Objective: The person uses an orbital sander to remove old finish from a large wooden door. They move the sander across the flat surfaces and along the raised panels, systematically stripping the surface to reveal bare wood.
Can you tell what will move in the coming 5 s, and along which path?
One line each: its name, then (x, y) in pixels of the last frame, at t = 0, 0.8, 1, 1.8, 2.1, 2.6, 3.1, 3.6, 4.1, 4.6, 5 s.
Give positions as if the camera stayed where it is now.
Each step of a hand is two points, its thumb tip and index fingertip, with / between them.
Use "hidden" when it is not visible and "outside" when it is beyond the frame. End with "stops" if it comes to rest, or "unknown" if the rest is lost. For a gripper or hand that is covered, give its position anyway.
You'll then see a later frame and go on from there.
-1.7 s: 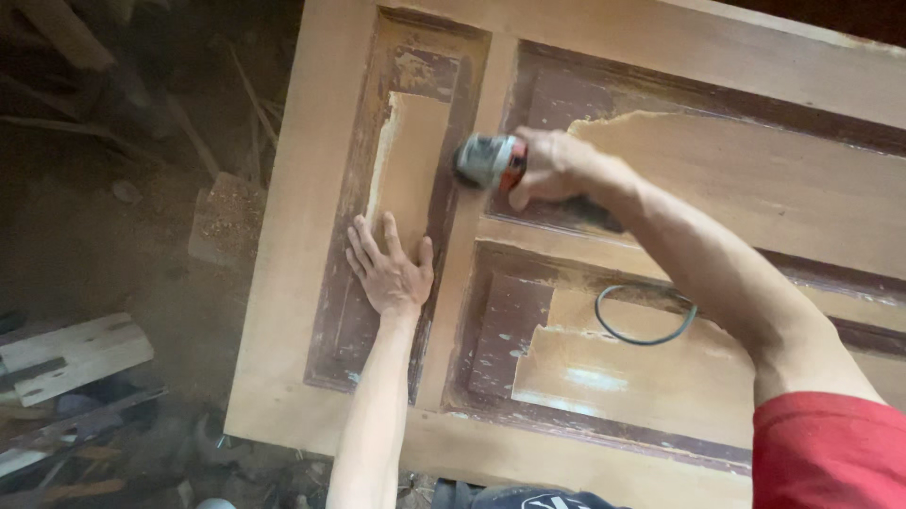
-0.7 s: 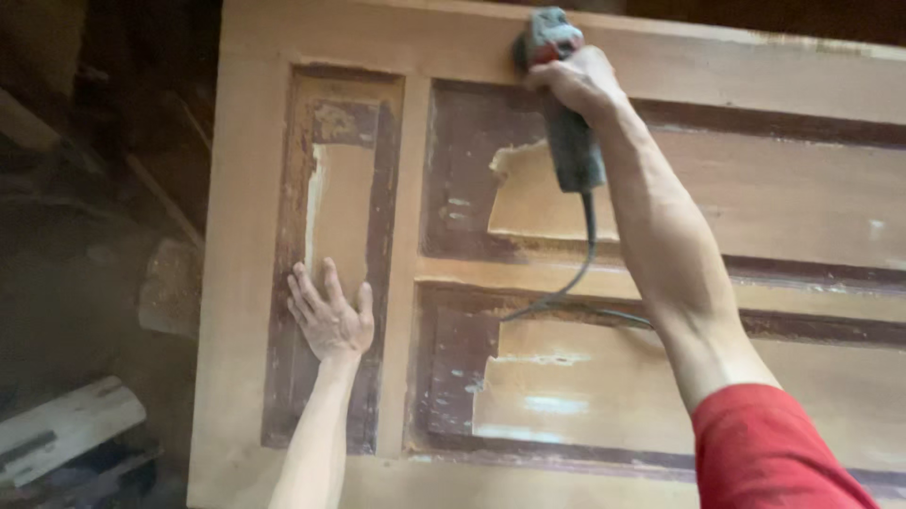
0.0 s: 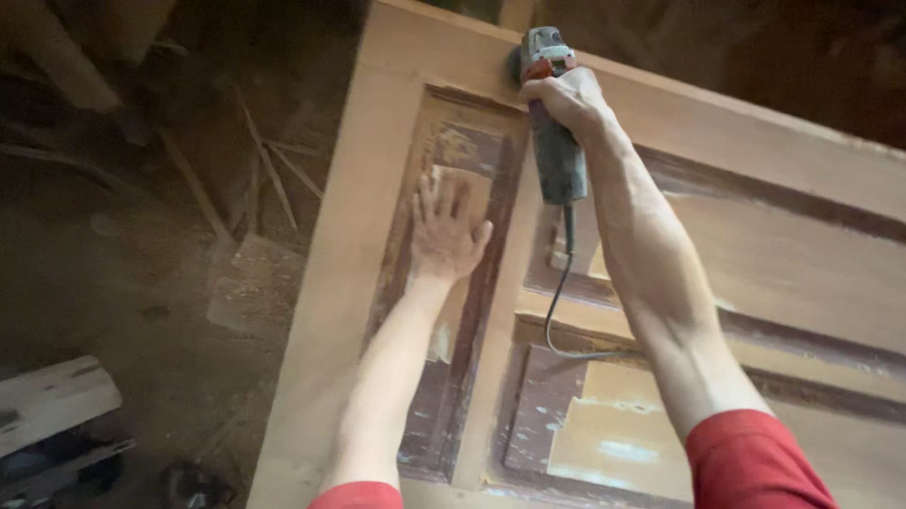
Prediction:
corded gray and red power sander: (553, 119) (434, 74) (478, 90) (613, 164) (546, 134) (468, 101) (413, 61) (536, 85) (685, 142) (590, 95) (504, 52)
left hand: (488, 226)/(465, 182) (484, 216)/(460, 180) (488, 217)/(465, 182) (500, 222)/(475, 185) (498, 216)/(472, 183) (492, 206)/(468, 172) (483, 201)/(464, 165) (497, 210)/(472, 172) (509, 223)/(485, 178) (512, 216)/(487, 172) (513, 206)/(487, 162)
right hand: (524, 95)/(537, 87) (399, 56)/(414, 43) (443, 72)/(458, 63) (587, 142)/(593, 130) (515, 116)/(527, 111) (432, 87)/(442, 78) (378, 50)/(390, 39) (504, 63)/(516, 48) (661, 108)/(675, 97) (562, 66)/(574, 68) (469, 25)/(485, 28)

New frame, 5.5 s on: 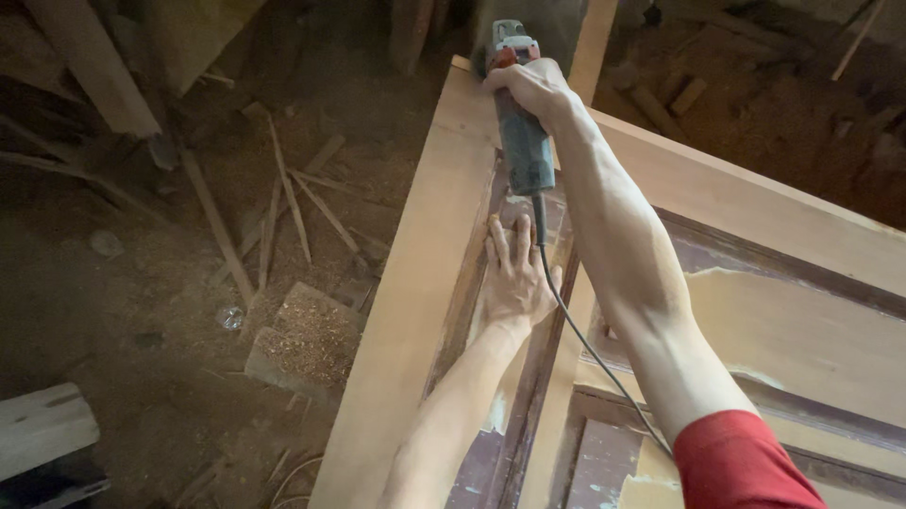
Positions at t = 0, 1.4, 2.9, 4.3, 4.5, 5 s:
corded gray and red power sander: (520, 109) (727, 220) (504, 136) (581, 184) (529, 151) (513, 141)
right hand: (487, 83)/(500, 85) (709, 191)/(719, 187) (475, 119)/(486, 109) (556, 164)/(562, 153) (499, 135)/(508, 119) (479, 131)/(481, 115)

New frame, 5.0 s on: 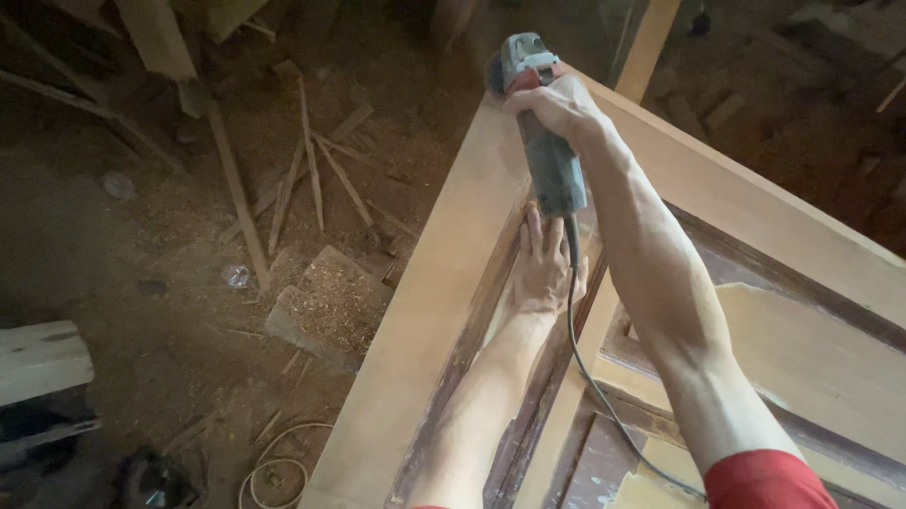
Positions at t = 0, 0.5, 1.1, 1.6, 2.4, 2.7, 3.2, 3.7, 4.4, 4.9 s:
corded gray and red power sander: (544, 126) (568, 162) (730, 255) (744, 280) (774, 281) (835, 324) outside (836, 327) (790, 294) (900, 337)
left hand: (580, 258)/(563, 218) (589, 263)/(571, 225) (577, 255)/(563, 213) (572, 252)/(562, 215) (617, 261)/(594, 225) (697, 335)/(680, 288) (702, 342)/(692, 292) (716, 348)/(703, 297) (728, 351)/(716, 300) (720, 346)/(714, 299)
right hand: (509, 111)/(514, 93) (541, 145)/(550, 138) (714, 226)/(720, 217) (736, 254)/(748, 241) (764, 259)/(767, 255) (828, 302)/(825, 298) outside (826, 306)/(823, 294) (785, 280)/(779, 270) (891, 310)/(888, 305)

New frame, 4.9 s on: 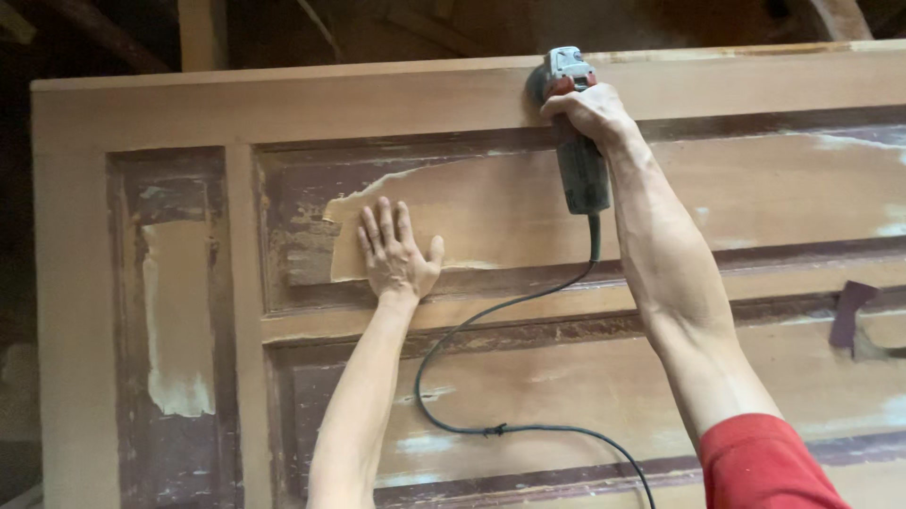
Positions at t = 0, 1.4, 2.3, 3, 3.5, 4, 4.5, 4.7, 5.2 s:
corded gray and red power sander: (576, 131) (610, 100) (348, 96) (592, 86) (748, 87) (714, 87) (557, 92) (519, 98) (644, 83)
left hand: (436, 241)/(398, 203) (447, 242)/(410, 205) (449, 239)/(415, 200) (574, 214)/(531, 173) (585, 213)/(546, 172) (596, 215)/(556, 177) (610, 217)/(572, 180) (601, 214)/(573, 178) (616, 202)/(572, 163)
right hand: (541, 113)/(553, 106) (581, 79)/(591, 74) (312, 86)/(332, 77) (561, 74)/(566, 66) (715, 71)/(724, 60) (683, 65)/(693, 54) (523, 82)/(532, 74) (486, 88)/(493, 82) (610, 72)/(616, 63)

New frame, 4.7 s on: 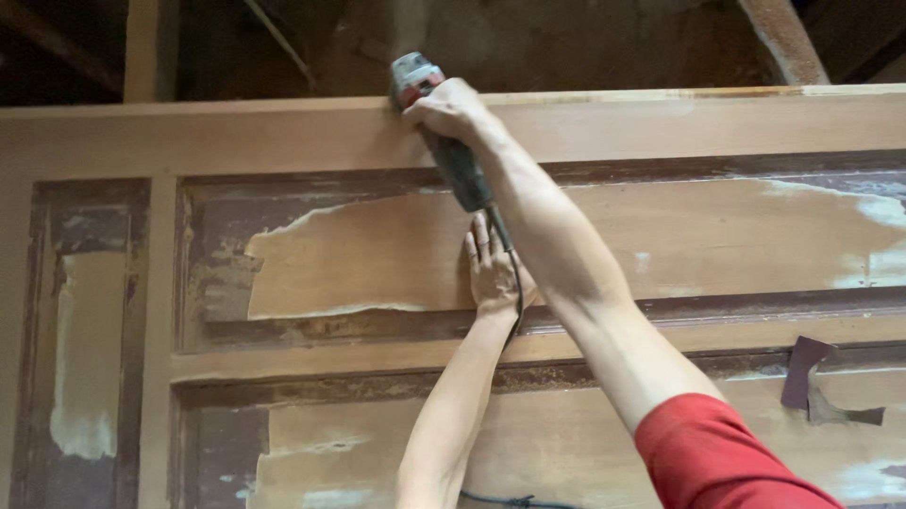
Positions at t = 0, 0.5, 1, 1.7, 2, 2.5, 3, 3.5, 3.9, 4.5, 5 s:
corded gray and red power sander: (443, 131) (566, 124) (717, 115) (738, 154) (631, 176) (697, 191) (789, 187) (626, 196) (492, 206) (460, 201) (641, 192)
left hand: (528, 250)/(500, 212) (541, 238)/(499, 197) (570, 238)/(537, 204) (581, 238)/(552, 211) (580, 243)/(548, 218) (571, 241)/(546, 216) (575, 246)/(550, 220) (586, 254)/(558, 224) (481, 275)/(455, 246) (464, 270)/(445, 242) (464, 269)/(443, 245)
right hand: (407, 120)/(419, 115) (532, 112)/(540, 103) (684, 102)/(694, 93) (706, 139)/(715, 128) (600, 168)/(605, 155) (662, 178)/(667, 162) (764, 158)/(779, 150) (593, 185)/(603, 175) (456, 199)/(473, 185) (428, 197)/(448, 179) (608, 173)/(626, 159)

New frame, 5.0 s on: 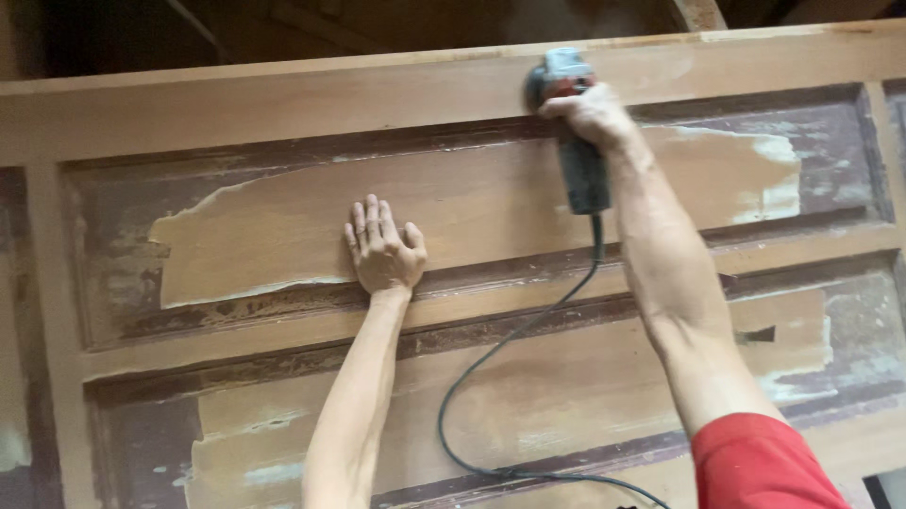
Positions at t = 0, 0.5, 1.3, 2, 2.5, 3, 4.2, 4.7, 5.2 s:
corded gray and red power sander: (576, 133) (422, 148) (410, 121) (571, 149) (361, 145) (521, 124) (727, 120) (578, 124) (726, 112)
left hand: (407, 226)/(382, 202) (409, 229)/(382, 203) (403, 228)/(379, 204) (403, 228)/(377, 203) (404, 227)/(381, 201) (423, 210)/(385, 184) (610, 211)/(577, 172) (608, 206)/(572, 170) (602, 199)/(574, 164)
right hand: (544, 114)/(560, 100) (386, 143)/(398, 122) (371, 111)/(387, 95) (542, 131)/(560, 113) (330, 141)/(352, 122) (489, 115)/(499, 107) (704, 107)/(710, 93) (558, 120)/(563, 106) (700, 102)/(703, 93)

